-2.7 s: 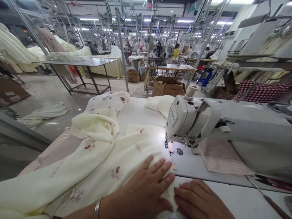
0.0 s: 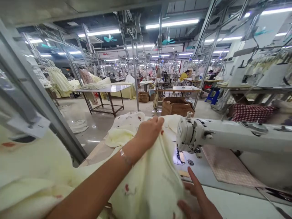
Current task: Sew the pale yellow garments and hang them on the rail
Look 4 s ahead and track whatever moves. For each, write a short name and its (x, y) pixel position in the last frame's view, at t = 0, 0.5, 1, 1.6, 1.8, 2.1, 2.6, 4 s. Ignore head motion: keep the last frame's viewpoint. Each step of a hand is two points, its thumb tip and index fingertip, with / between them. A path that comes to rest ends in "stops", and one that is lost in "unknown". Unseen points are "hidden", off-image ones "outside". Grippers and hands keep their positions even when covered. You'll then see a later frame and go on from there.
pale yellow printed garment: (132, 173) (127, 172) (131, 172) (133, 172) (134, 169) (136, 169) (136, 168) (136, 162)
left hand: (158, 131)/(159, 128) (176, 174)/(175, 174) (173, 169)/(174, 170) (174, 176)/(172, 177) (175, 173)/(175, 174) (177, 173)/(176, 173) (179, 172)/(178, 172) (181, 172)/(182, 162)
right hand: (189, 199)/(190, 175) (187, 210)/(184, 204) (188, 206)/(178, 192) (189, 217)/(182, 206) (185, 213)/(178, 207) (185, 209)/(174, 196) (192, 205)/(186, 208) (191, 180)/(185, 185)

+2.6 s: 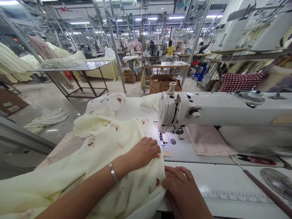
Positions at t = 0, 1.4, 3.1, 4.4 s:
pale yellow printed garment: (107, 159) (109, 152) (105, 160) (99, 155)
left hand: (160, 154)/(159, 154) (162, 153)/(163, 142) (149, 160)/(148, 153) (151, 157)/(148, 156)
right hand: (169, 187)/(164, 190) (170, 162)/(164, 166) (108, 174)/(102, 157) (159, 191)/(153, 159)

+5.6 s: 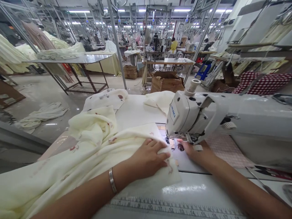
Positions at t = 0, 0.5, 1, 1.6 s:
pale yellow printed garment: (100, 158) (101, 154) (108, 171) (116, 171)
left hand: (167, 164)/(170, 156) (168, 153)/(168, 151) (158, 201)/(161, 182) (169, 168)/(170, 155)

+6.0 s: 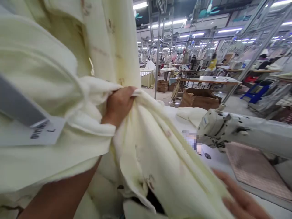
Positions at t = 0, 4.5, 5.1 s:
pale yellow printed garment: (141, 140) outside outside

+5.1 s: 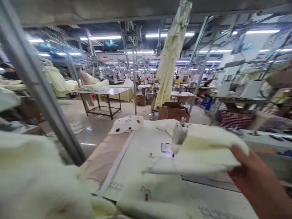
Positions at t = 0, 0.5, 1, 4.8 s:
pale yellow printed garment: (141, 192) (184, 190) (194, 193) (166, 187)
right hand: (234, 147)/(221, 137) outside/(271, 205) (225, 192)/(223, 191) unknown

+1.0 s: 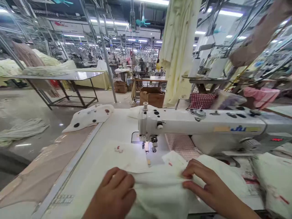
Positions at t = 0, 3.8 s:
pale yellow printed garment: (153, 189) (128, 185)
left hand: (130, 191)/(132, 197) (144, 166)/(145, 157)

